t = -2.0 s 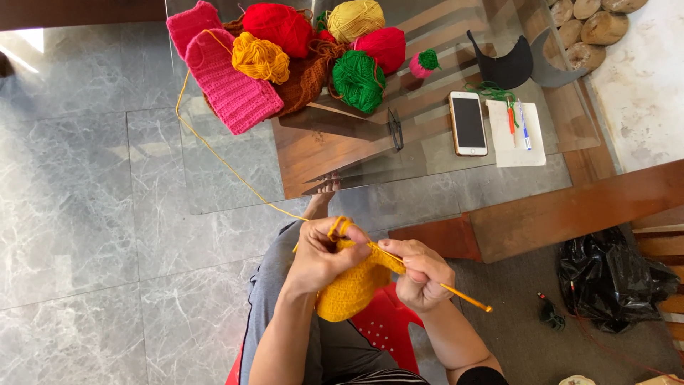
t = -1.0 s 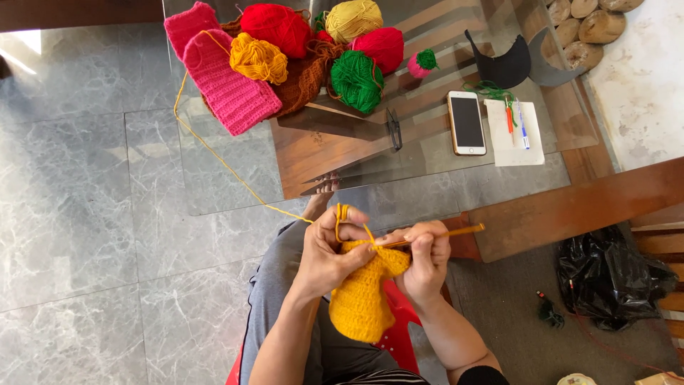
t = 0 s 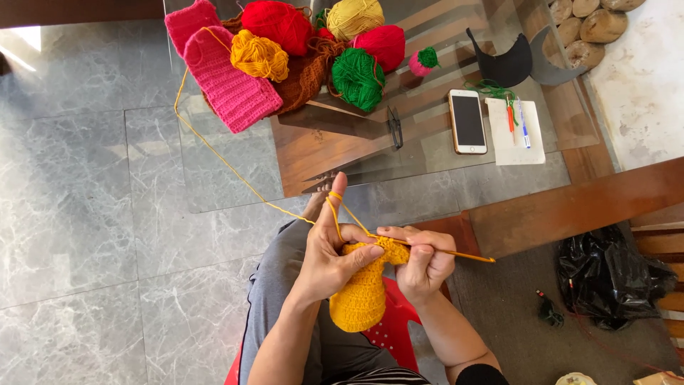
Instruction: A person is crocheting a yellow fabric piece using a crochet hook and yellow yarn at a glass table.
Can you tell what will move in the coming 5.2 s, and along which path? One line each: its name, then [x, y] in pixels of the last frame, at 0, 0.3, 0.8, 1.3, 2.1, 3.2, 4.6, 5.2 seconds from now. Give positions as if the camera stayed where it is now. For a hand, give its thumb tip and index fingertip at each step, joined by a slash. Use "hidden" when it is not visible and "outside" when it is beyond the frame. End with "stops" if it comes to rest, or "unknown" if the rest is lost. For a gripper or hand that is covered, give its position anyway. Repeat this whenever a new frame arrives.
yellow crocheted fabric piece: [360, 291] [361, 289] [360, 294] [361, 286] [347, 288] [345, 306] [364, 286] [366, 287]
orange metal crochet hook: [433, 249] [442, 260] [422, 248] [402, 243] [437, 266] [436, 252] [420, 235] [416, 258]
left hand: [385, 253]/[342, 178] [380, 249]/[357, 186] [384, 255]/[362, 185] [383, 242]/[345, 180] [367, 255]/[362, 197] [361, 271]/[376, 222] [389, 247]/[356, 185] [392, 244]/[367, 183]
right hand: [427, 248]/[408, 245] [434, 252]/[420, 251] [417, 240]/[403, 242] [386, 245]/[381, 235] [420, 264]/[404, 255] [433, 252]/[414, 252] [407, 228]/[395, 227] [400, 239]/[397, 232]

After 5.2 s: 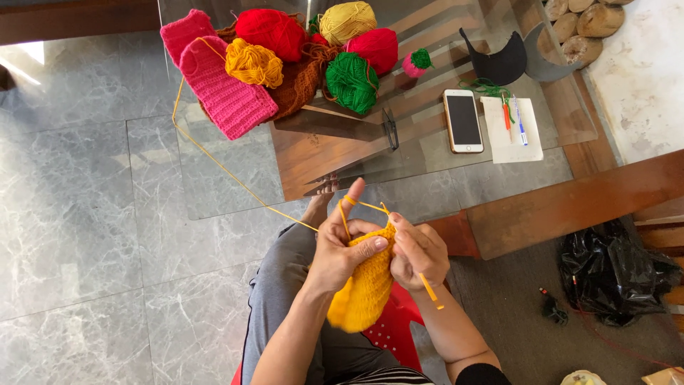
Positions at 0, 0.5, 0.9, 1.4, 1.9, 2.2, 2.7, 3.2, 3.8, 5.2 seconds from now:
yellow crocheted fabric piece: [363, 287] [357, 285] [354, 287] [370, 263] [358, 288] [354, 286] [370, 286] [357, 281] [352, 278] [364, 282]
orange metal crochet hook: [411, 257] [418, 223] [426, 227] [404, 259] [408, 260] [431, 263] [409, 243] [395, 241] [432, 245] [415, 234]
left hand: [388, 243]/[361, 183] [376, 252]/[362, 195] [373, 253]/[361, 198] [359, 234]/[361, 206] [373, 247]/[357, 192] [372, 252]/[362, 205] [380, 245]/[363, 200] [378, 243]/[354, 189] [372, 252]/[370, 214] [344, 250]/[344, 182]
right hand: [395, 238]/[392, 231] [426, 217]/[412, 222] [427, 224]/[415, 228] [384, 251]/[382, 244] [392, 266]/[387, 250] [417, 264]/[397, 249] [397, 236]/[386, 233] [380, 245]/[376, 235] [421, 242]/[409, 243] [417, 227]/[403, 235]

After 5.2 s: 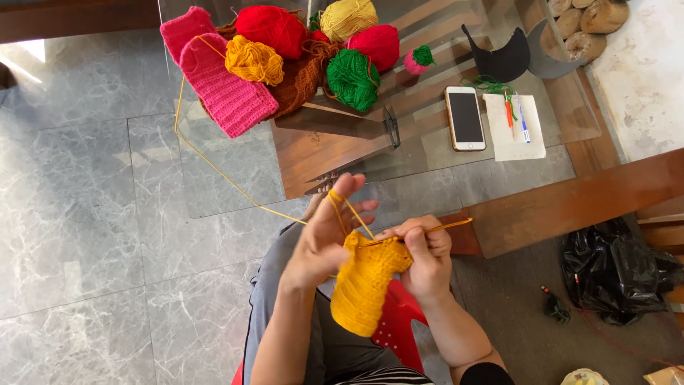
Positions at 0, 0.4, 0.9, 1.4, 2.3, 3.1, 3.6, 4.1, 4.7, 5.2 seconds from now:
yellow crocheted fabric piece: [366, 281] [373, 290] [369, 297] [358, 291] [349, 296] [357, 292] [361, 291] [370, 283] [347, 306] [357, 284]
orange metal crochet hook: [417, 233] [417, 237] [421, 242] [400, 251] [436, 262] [439, 274] [440, 281] [430, 271] [443, 277] [419, 237]
left hand: [345, 249]/[346, 181] [346, 220]/[335, 242] [367, 287]/[357, 191] [381, 250]/[344, 185] [365, 255]/[363, 194] [372, 256]/[357, 195] [370, 254]/[355, 197] [381, 251]/[344, 197] [359, 263]/[376, 217] [383, 252]/[363, 200]
right hand: [418, 226]/[405, 234] [415, 233]/[403, 241] [418, 239]/[407, 245] [383, 248]/[378, 241] [428, 264]/[412, 257] [432, 278]/[415, 270] [430, 284]/[418, 271] [432, 274]/[417, 263] [439, 279]/[423, 280] [411, 233]/[400, 238]

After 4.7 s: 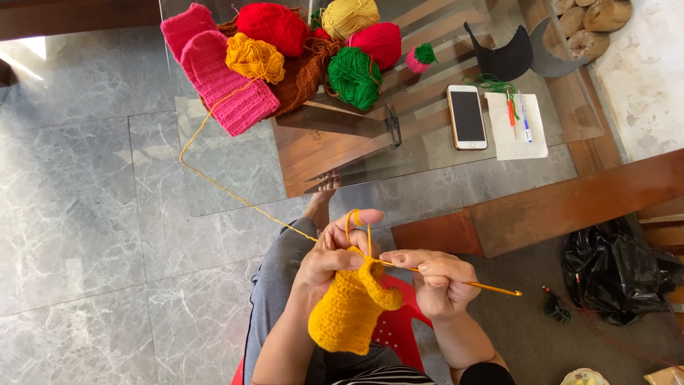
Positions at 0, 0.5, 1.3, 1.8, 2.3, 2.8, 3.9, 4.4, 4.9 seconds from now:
yellow crocheted fabric piece: [348, 305] [359, 283] [371, 287] [358, 288] [370, 272] [366, 282] [362, 280] [380, 290] [373, 288]
orange metal crochet hook: [446, 277] [421, 236] [425, 227] [426, 227] [406, 264] [398, 253] [419, 226] [419, 236] [405, 257]
left hand: [361, 262]/[378, 216] [385, 251]/[365, 199] [385, 255]/[376, 205] [372, 255]/[375, 239] [365, 239]/[368, 224] [379, 236]/[366, 194] [375, 252]/[366, 227] [327, 235]/[349, 241] [385, 244]/[351, 194]
right hand: [441, 279]/[426, 279] [413, 232]/[402, 237] [427, 224]/[415, 224] [430, 223]/[418, 229] [384, 251]/[382, 242] [386, 256]/[382, 242] [407, 225]/[394, 226] [418, 229]/[405, 236] [385, 246]/[386, 241]

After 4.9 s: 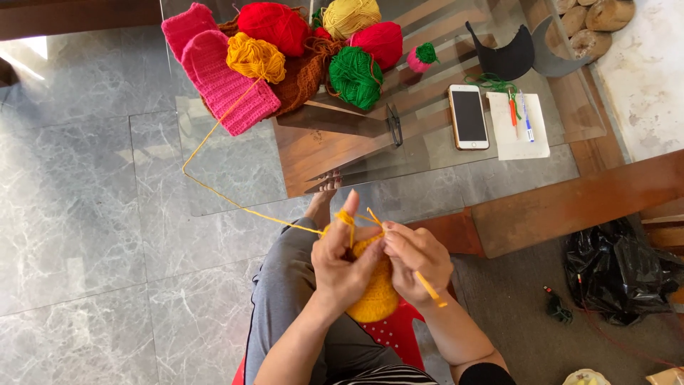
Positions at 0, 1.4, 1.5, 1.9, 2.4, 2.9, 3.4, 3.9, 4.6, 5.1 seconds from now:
yellow crocheted fabric piece: [374, 289] [363, 281] [362, 286] [367, 294] [368, 283] [365, 278] [353, 300] [354, 289] [360, 287] [372, 274]
orange metal crochet hook: [406, 258] [438, 237] [438, 230] [427, 243] [407, 242] [427, 254] [441, 261] [441, 268] [419, 240] [420, 258]
left hand: [386, 244]/[351, 194] [372, 241]/[372, 214] [377, 246]/[375, 216] [382, 246]/[373, 204] [389, 241]/[356, 184] [378, 236]/[347, 181] [365, 261]/[374, 207] [379, 252]/[364, 191] [386, 254]/[366, 196] [389, 246]/[363, 185]
right hand: [386, 247]/[387, 242] [428, 229]/[417, 239] [434, 225]/[423, 234] [420, 233]/[408, 235] [393, 245]/[389, 233] [419, 256]/[407, 244] [432, 263]/[412, 258] [428, 268]/[415, 256] [412, 236]/[402, 237] [406, 240]/[401, 235]

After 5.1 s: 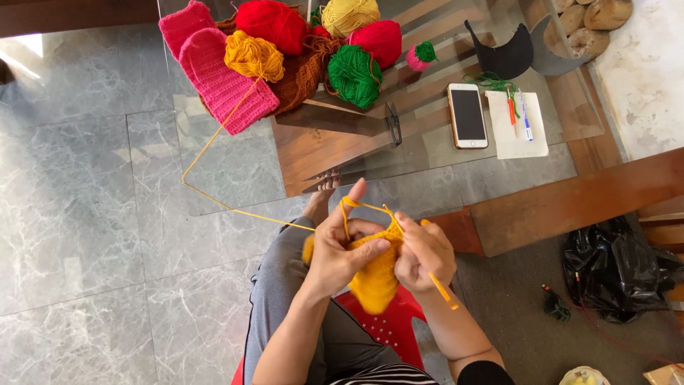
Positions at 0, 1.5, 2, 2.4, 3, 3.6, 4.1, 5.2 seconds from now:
yellow crocheted fabric piece: [372, 274] [366, 294] [363, 297] [369, 285] [360, 279] [364, 294] [359, 284] [348, 304]
orange metal crochet hook: [420, 258] [424, 263] [436, 240] [398, 250] [432, 256] [416, 243] [393, 251] [425, 240]
left hand: [389, 246]/[363, 184] [383, 255]/[359, 186] [379, 257]/[364, 192] [380, 244]/[350, 190] [373, 241]/[358, 191] [378, 256]/[369, 202] [380, 245]/[353, 186] [355, 263]/[367, 231]
right hand: [406, 240]/[401, 235] [410, 265]/[399, 254] [429, 238]/[415, 243] [379, 242]/[381, 237] [417, 251]/[409, 247] [412, 237]/[399, 237] [378, 249]/[377, 241] [426, 238]/[408, 242]

